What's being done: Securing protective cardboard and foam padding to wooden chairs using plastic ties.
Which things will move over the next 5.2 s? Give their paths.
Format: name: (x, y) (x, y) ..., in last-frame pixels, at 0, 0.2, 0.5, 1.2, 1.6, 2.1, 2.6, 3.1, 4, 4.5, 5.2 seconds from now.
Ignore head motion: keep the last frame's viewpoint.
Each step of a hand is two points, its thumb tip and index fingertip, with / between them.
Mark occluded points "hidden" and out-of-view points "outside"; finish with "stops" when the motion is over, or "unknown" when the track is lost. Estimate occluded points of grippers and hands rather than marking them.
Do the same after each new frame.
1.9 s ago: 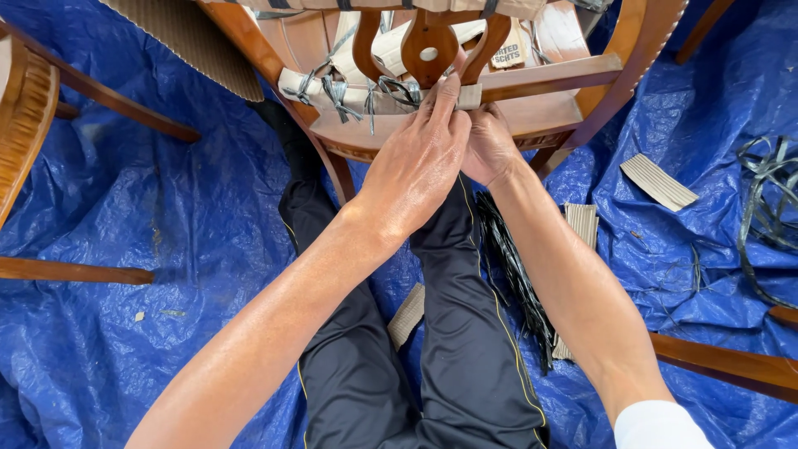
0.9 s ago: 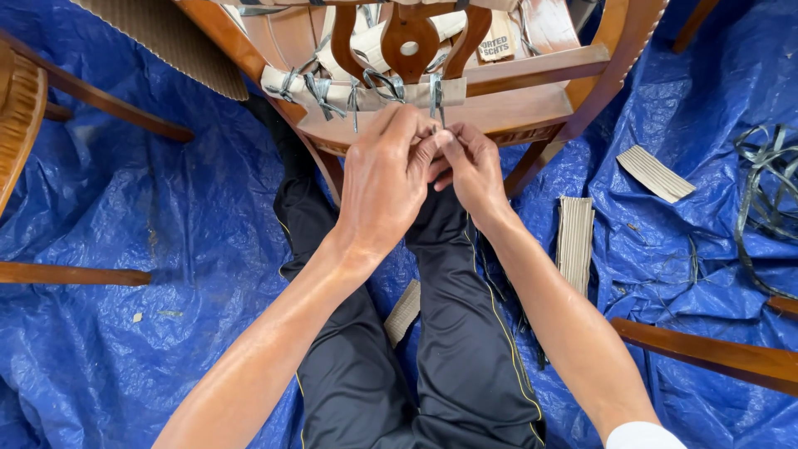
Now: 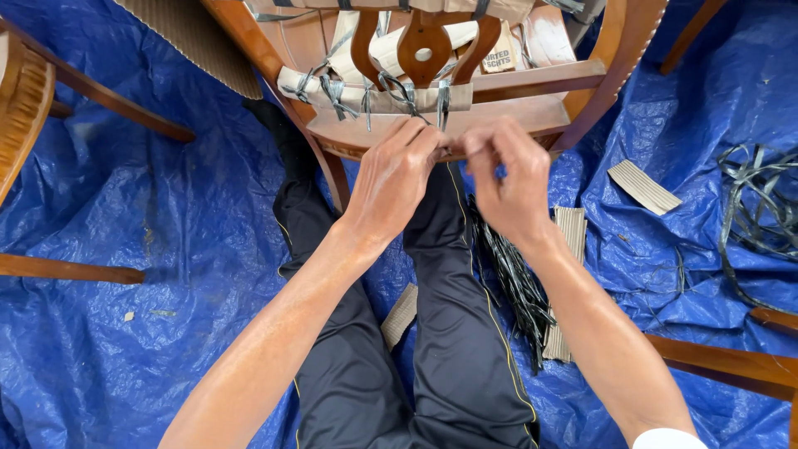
dark plastic tie: (443, 107) (442, 120) (446, 122) (454, 117) (458, 115) (453, 110) (456, 105) (468, 113) (471, 109) (466, 121) (467, 100)
left hand: (431, 158)/(443, 143) (434, 160)/(441, 149) (435, 159)/(438, 148) (453, 104)/(445, 96) (442, 164)/(437, 146) (458, 142)/(434, 119) (404, 121)/(406, 106) (446, 103)/(452, 114) (465, 141)/(475, 133) (468, 171)/(474, 173) (451, 99)/(447, 104)
right hand: (469, 143)/(467, 146) (463, 112)/(447, 93) (456, 116)/(447, 105) (457, 121)/(449, 109) (460, 115)/(452, 107) (463, 112)/(458, 107) (462, 113)/(458, 114) (469, 122)/(466, 124) (491, 93)/(484, 88) (484, 96)/(473, 98) (471, 109)/(476, 112)

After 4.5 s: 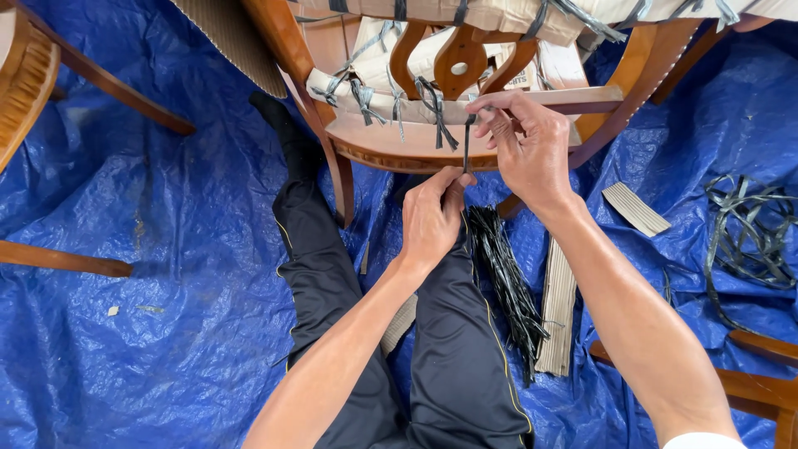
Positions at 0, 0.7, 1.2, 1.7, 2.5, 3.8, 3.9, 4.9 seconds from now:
dark plastic tie: (468, 128) (471, 108) (472, 110) (470, 107) (473, 109) (464, 103) (465, 104) (474, 114)
left hand: (465, 177)/(471, 179) (459, 105)/(453, 110) (463, 128)/(462, 123) (466, 118)/(471, 129) (448, 143)/(453, 135) (449, 144)/(451, 138) (449, 144)/(451, 138) (469, 108)/(468, 106)
right hand: (487, 106)/(476, 107) (473, 118)/(477, 121) (482, 132)/(474, 119) (481, 126)/(486, 123) (511, 74)/(514, 83) (472, 105)/(487, 108) (475, 106)/(483, 106) (473, 127)/(469, 110)

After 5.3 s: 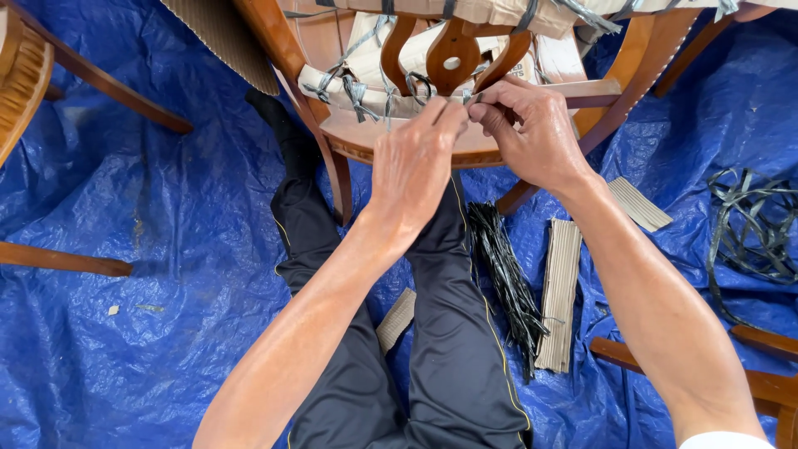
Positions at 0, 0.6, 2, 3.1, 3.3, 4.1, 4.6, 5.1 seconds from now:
dark plastic tie: (469, 99) (469, 117) (471, 119) (458, 133) stops
left hand: (456, 129)/(457, 121) (463, 119)/(457, 111) (458, 114)/(469, 96) (433, 144)/(451, 111) (387, 236)/(393, 220) (361, 366)/(365, 358) (377, 392)/(374, 366) (402, 400)/(388, 354)
right hand: (476, 106)/(480, 110) (478, 111)/(481, 110) (478, 112)/(487, 111) (469, 172)/(479, 168) (407, 270)/(404, 268) (372, 367)/(374, 362) (377, 371)/(378, 365) (379, 361)/(375, 352)

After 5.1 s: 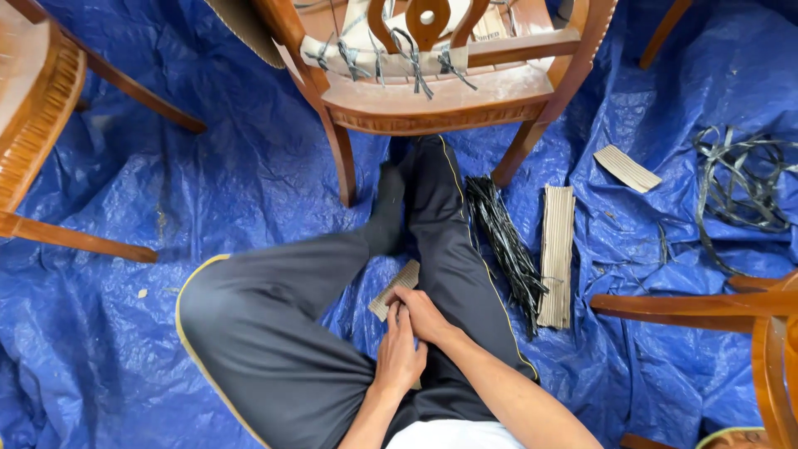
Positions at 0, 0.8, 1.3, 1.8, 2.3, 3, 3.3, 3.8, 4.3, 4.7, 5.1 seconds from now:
long printed cardboard strip: (489, 27) (489, 27) (489, 27) (489, 27) (489, 27) (489, 27) (489, 27) (489, 27) (500, 34) (527, 49) (538, 69)
left hand: (419, 339)/(403, 298) (373, 313)/(362, 287) (351, 269)/(351, 273) (361, 275)/(359, 272) (377, 267)/(372, 251) (375, 268)/(370, 255) stops
right hand: (395, 307)/(391, 302) (422, 269)/(422, 252) (485, 268)/(489, 271) (467, 249)/(469, 247) (553, 285)/(573, 278) (490, 272)/(495, 252) (445, 293)/(448, 271) (506, 141)/(512, 117) (486, 53)/(497, 40) (517, 76)/(526, 74) (581, 93)/(579, 100)

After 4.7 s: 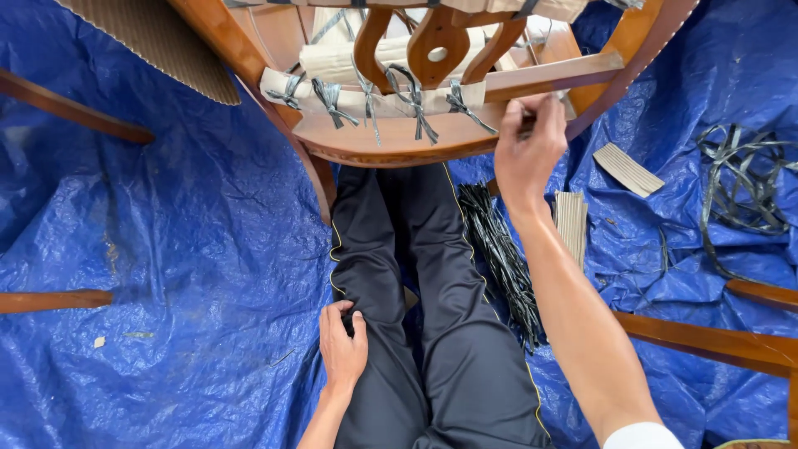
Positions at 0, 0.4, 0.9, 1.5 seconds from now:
long printed cardboard strip: (526, 72) (542, 100) (559, 118) (516, 97)
left hand: (357, 312)/(348, 304) (356, 313)/(348, 304) (369, 308)/(358, 290) (380, 126)/(351, 85)
right hand: (514, 104)/(524, 100) (594, 129)/(590, 135) (629, 152)/(631, 150) (520, 142)/(524, 137)

